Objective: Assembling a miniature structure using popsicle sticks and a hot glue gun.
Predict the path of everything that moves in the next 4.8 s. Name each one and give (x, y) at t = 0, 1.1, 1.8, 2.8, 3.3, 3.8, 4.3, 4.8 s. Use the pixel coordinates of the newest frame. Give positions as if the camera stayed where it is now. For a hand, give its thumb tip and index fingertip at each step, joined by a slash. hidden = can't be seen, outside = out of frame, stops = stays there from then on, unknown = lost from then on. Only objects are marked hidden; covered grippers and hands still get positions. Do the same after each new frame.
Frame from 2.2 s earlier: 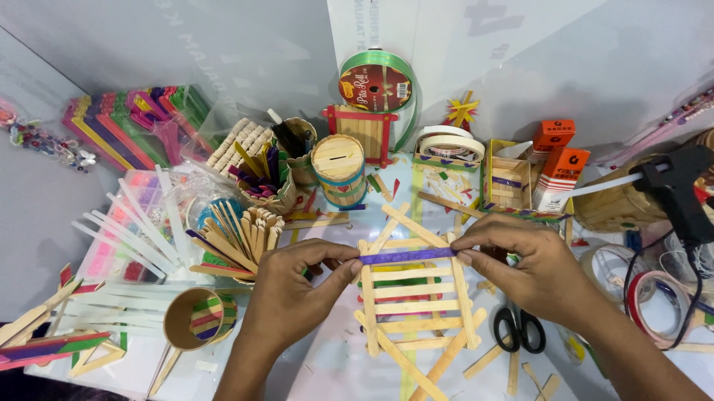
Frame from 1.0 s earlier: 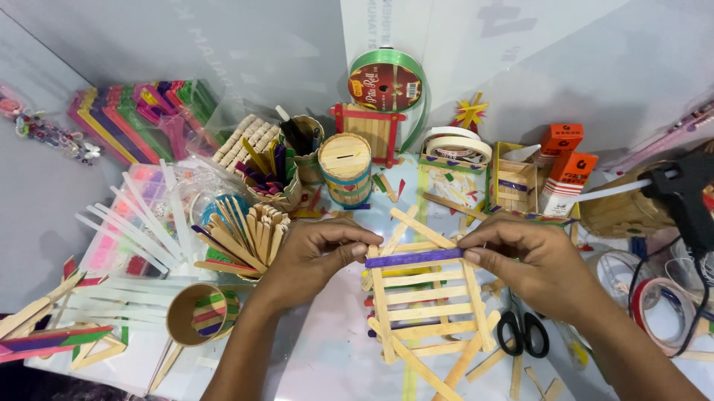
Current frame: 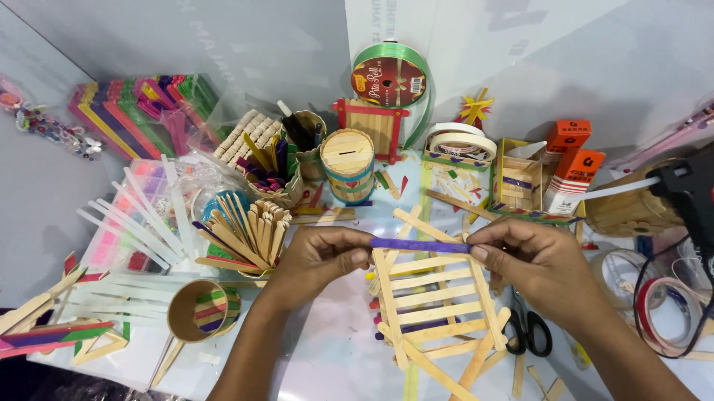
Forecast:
bright purple popsicle stick: (419, 245) (416, 257) (420, 259) (424, 269) (394, 213) (375, 192) stops
black hot glue gun: (691, 192) (691, 192) (691, 192) (692, 184) (667, 195) (626, 214) (424, 245) (414, 242)
left hand: (366, 258)/(377, 244) (368, 266)/(369, 251) (364, 265)/(364, 254) (370, 262)/(366, 268) (334, 235)/(338, 245) (326, 228)/(331, 233) stops
right hand: (476, 251)/(470, 250) (470, 254)/(456, 244) (487, 247)/(469, 238) (655, 203)/(712, 183) unknown

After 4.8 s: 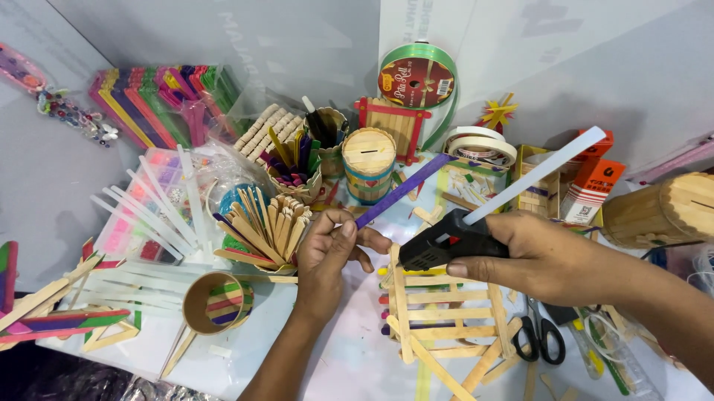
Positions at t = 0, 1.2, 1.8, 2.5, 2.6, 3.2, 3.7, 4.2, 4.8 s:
bright purple popsicle stick: (402, 190) (399, 192) (400, 192) (390, 190) (391, 193) (434, 255) (447, 262) stops
black hot glue gun: (452, 243) (565, 245) (559, 243) outside outside outside outside stops
left hand: (351, 226)/(355, 233) (350, 225)/(354, 232) (350, 225)/(354, 234) (342, 224)/(346, 234) (342, 223)/(345, 235) (377, 257)/(376, 274) (396, 262)/(393, 274) (397, 261)/(392, 274) (395, 259)/(386, 277)
right hand: (456, 268)/(447, 265) (565, 270)/(577, 285) (553, 267)/(578, 287) (679, 248)/outside outside outside (504, 254)/(498, 261) (497, 254)/(495, 261) (493, 256)/(491, 262)

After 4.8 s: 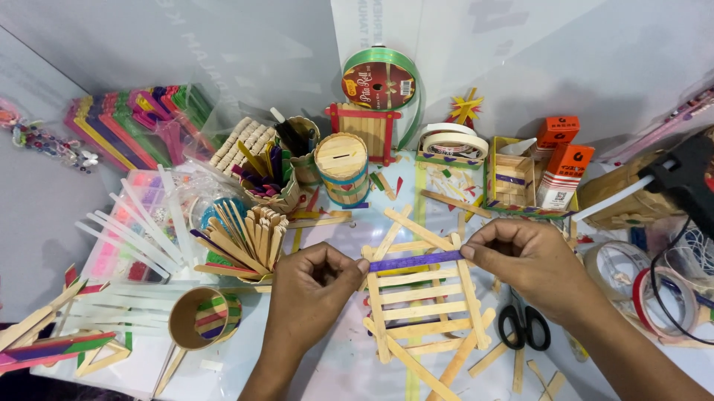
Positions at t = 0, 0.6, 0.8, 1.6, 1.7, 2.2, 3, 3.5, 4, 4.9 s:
left hand: (367, 262)/(359, 280) (367, 264)/(359, 281) (361, 258)/(354, 271) (372, 264)/(368, 282) (373, 264)/(370, 282) (371, 265)/(364, 285) (370, 264)/(363, 283) (371, 265)/(365, 283) (319, 232)/(319, 247) (212, 135)/(212, 123)
right hand: (464, 250)/(464, 257) (462, 250)/(466, 258) (472, 241)/(471, 252) (456, 253)/(463, 265) (455, 254)/(466, 266) (454, 254)/(459, 262) (456, 256)/(460, 263) (456, 254)/(460, 265) (463, 246)/(471, 264) (515, 224)/(499, 240)

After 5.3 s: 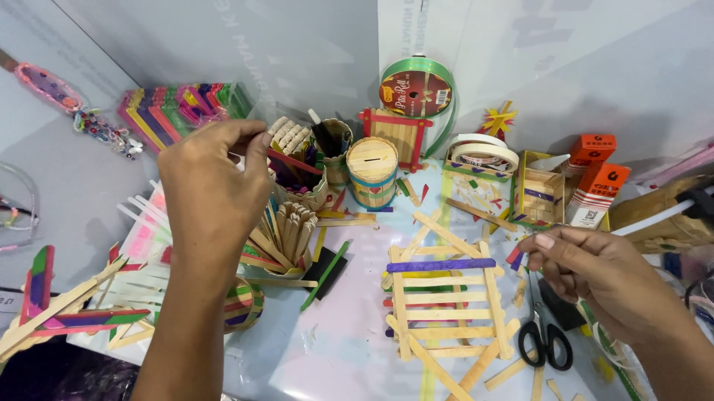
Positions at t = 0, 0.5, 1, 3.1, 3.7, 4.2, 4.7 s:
dark purple popsicle stick: hidden (274, 120) (453, 232) (365, 176) (370, 183) stops
black hot glue gun: (701, 204) (701, 204) (701, 204) (623, 280) (458, 316) (452, 314) (453, 312)
red popsicle stick: (291, 162) (288, 184) stops
left hand: (263, 136)/(267, 128) (229, 88)/(229, 82) (430, 204)/(426, 185) (348, 227)/(358, 228) (349, 233)/(358, 238) stops
right hand: (538, 236)/(522, 254) (547, 239)/(542, 261) (475, 258)/(472, 222) (626, 309)/(606, 303) (462, 338)/(459, 348) (459, 337)/(472, 335) (463, 338)/(508, 334)

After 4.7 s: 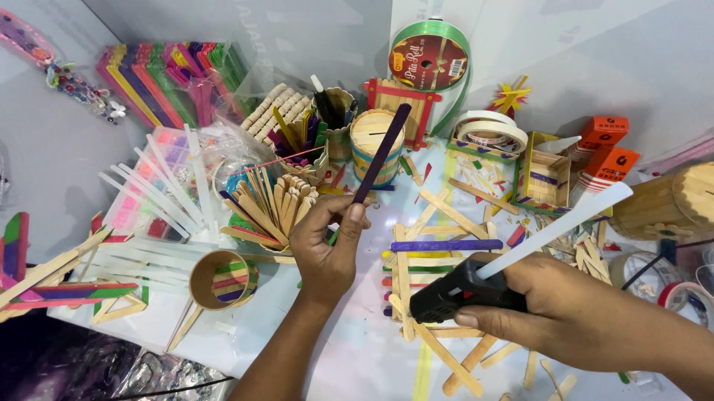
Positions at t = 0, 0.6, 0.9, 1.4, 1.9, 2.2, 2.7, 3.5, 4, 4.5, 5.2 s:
dark purple popsicle stick: (383, 155) (380, 153) (382, 155) (377, 153) (379, 153) (379, 153) (390, 169) (477, 316) (468, 318) (459, 316) (457, 316)
black hot glue gun: (465, 294) (522, 287) (573, 292) (581, 301) (579, 299) (623, 267) outside outside stops
left hand: (358, 207)/(367, 212) (356, 206)/(364, 215) (361, 206)/(368, 214) (360, 206)/(366, 205) (361, 207)/(367, 207) (360, 205)/(368, 206) (368, 212)/(369, 197) (419, 313)/(424, 310) (415, 313)/(406, 313) (404, 312)/(391, 312) (403, 313)/(384, 313)
right hand: (470, 320)/(516, 317) (534, 311)/(534, 328) (578, 314)/(545, 295) (584, 324)/(584, 327) (580, 324)/(584, 329) (629, 294)/(623, 284) outside (549, 312)/(537, 311) (529, 317)/(527, 329) (520, 315)/(526, 329) (515, 311)/(521, 328)

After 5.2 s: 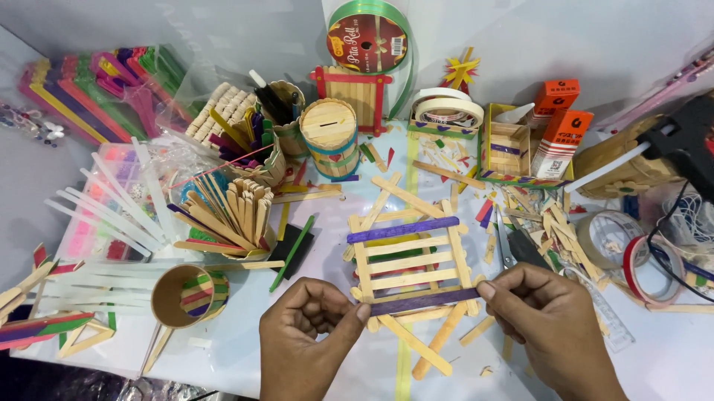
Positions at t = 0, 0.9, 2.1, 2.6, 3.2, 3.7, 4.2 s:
left hand: (367, 305)/(348, 309) (354, 300)/(357, 316) (379, 307)/(368, 324) (379, 308)/(364, 326) (380, 308)/(369, 325) (380, 308)/(365, 327) (379, 308)/(362, 328)
right hand: (482, 287)/(489, 304) (485, 283)/(477, 289) (464, 293)/(481, 305) stops

